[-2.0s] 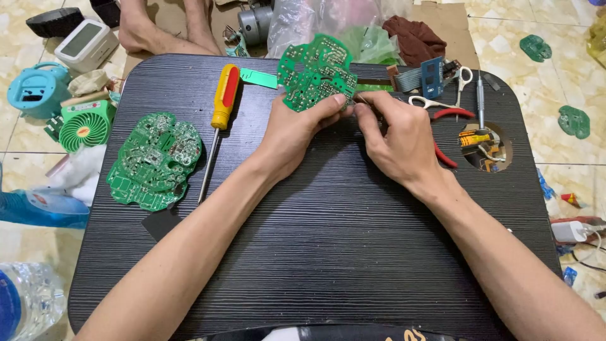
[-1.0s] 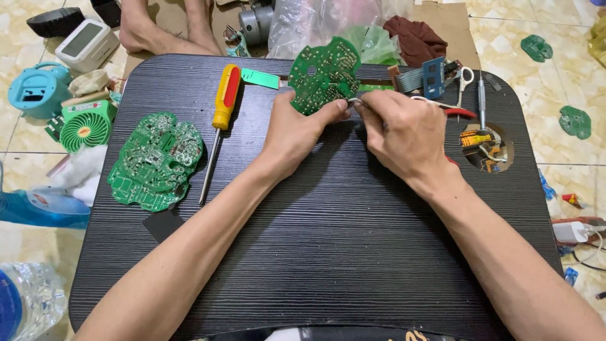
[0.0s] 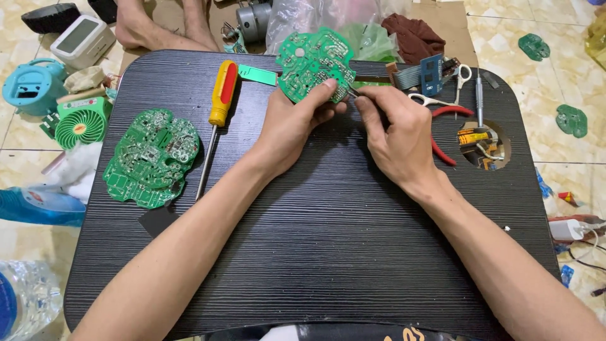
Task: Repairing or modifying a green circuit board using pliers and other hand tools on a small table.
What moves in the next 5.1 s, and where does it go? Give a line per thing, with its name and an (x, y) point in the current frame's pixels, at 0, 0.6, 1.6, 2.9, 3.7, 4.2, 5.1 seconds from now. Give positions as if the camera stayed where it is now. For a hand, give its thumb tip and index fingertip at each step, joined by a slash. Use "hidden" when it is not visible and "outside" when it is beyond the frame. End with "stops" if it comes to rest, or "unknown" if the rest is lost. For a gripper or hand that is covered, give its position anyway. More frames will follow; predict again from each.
left hand: (335, 81)/(333, 88) (330, 82)/(334, 91) (327, 84)/(331, 94) (329, 86)/(334, 99) stops
right hand: (359, 96)/(350, 94) (355, 104)/(352, 104) (350, 106)/(351, 108) (352, 106)/(350, 105) stops

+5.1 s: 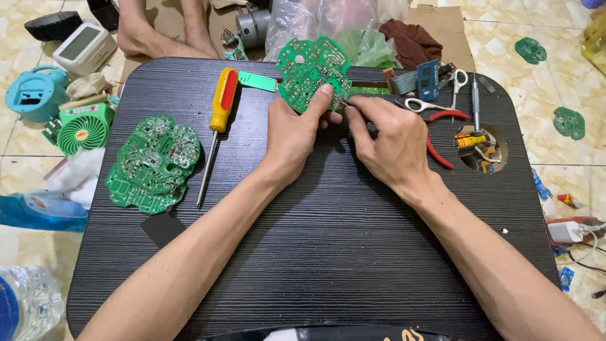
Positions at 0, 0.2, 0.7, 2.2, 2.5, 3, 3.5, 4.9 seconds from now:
left hand: (328, 89)/(330, 102) (327, 90)/(331, 101) (325, 85)/(330, 103) (322, 78)/(327, 92) (322, 80)/(326, 94) (326, 88)/(328, 100) (329, 82)/(331, 94) (328, 82)/(334, 95)
right hand: (349, 107)/(345, 103) (348, 110)/(344, 108) (338, 116)/(335, 115) (349, 108)/(345, 102) (348, 108)/(346, 103) (351, 105)/(348, 97) (346, 108)/(348, 99) (350, 103)/(349, 100)

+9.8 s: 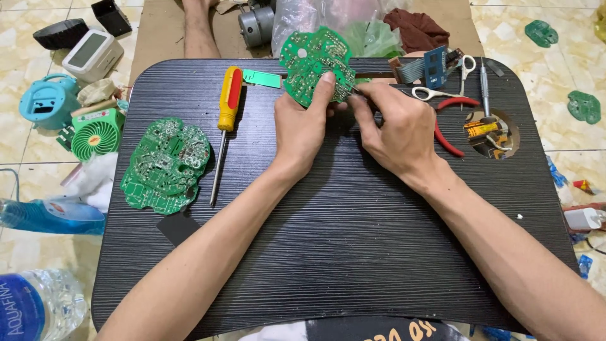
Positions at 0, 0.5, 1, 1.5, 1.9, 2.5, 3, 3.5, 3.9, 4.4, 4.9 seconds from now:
left hand: (332, 75)/(336, 93) (336, 76)/(340, 94) (333, 75)/(336, 91) (338, 78)/(340, 91) (335, 77)/(337, 93) (337, 78)/(338, 93) (337, 78)/(340, 94) (333, 82)/(334, 95) (333, 79)/(335, 94) (331, 81)/(332, 93) (320, 72)/(333, 91)
right hand: (354, 96)/(354, 93) (357, 92)/(355, 91) (352, 97)/(351, 100) (358, 89)/(355, 93) (352, 99)/(351, 99) (361, 87)/(357, 92) (360, 89)/(355, 95) (359, 98)/(354, 105) (354, 100)/(352, 100) stops

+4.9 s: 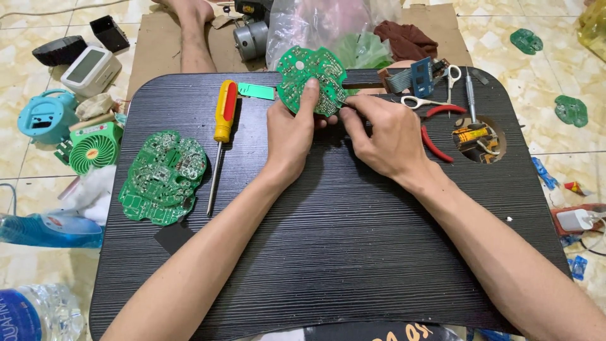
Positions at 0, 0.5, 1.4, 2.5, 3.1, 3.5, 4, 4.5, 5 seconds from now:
left hand: (313, 82)/(326, 100) (317, 84)/(327, 107) (326, 90)/(330, 96) (329, 90)/(328, 93) (324, 86)/(329, 99) (325, 84)/(327, 99) (322, 85)/(326, 96) stops

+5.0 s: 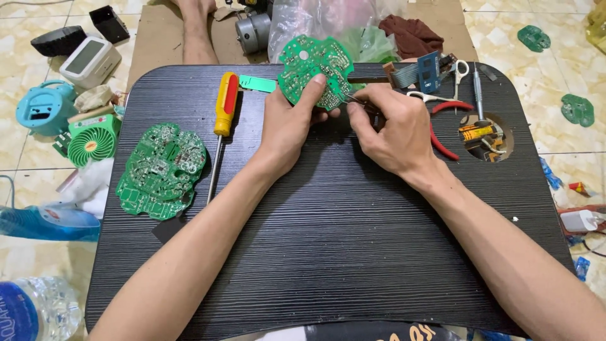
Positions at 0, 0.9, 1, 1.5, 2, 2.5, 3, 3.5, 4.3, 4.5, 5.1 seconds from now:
small metal clipper tool: (354, 99) (350, 96) (350, 96) (344, 101) (339, 104) (344, 98) (344, 100) (340, 103) (347, 96) stops
right hand: (349, 100)/(352, 100) (354, 98)/(350, 108) (354, 97)/(351, 108) (346, 105)/(344, 101) (342, 108)/(338, 108) (347, 101)/(344, 102) (344, 104)/(343, 101) (342, 108)/(339, 106) (352, 99)/(347, 105) stops

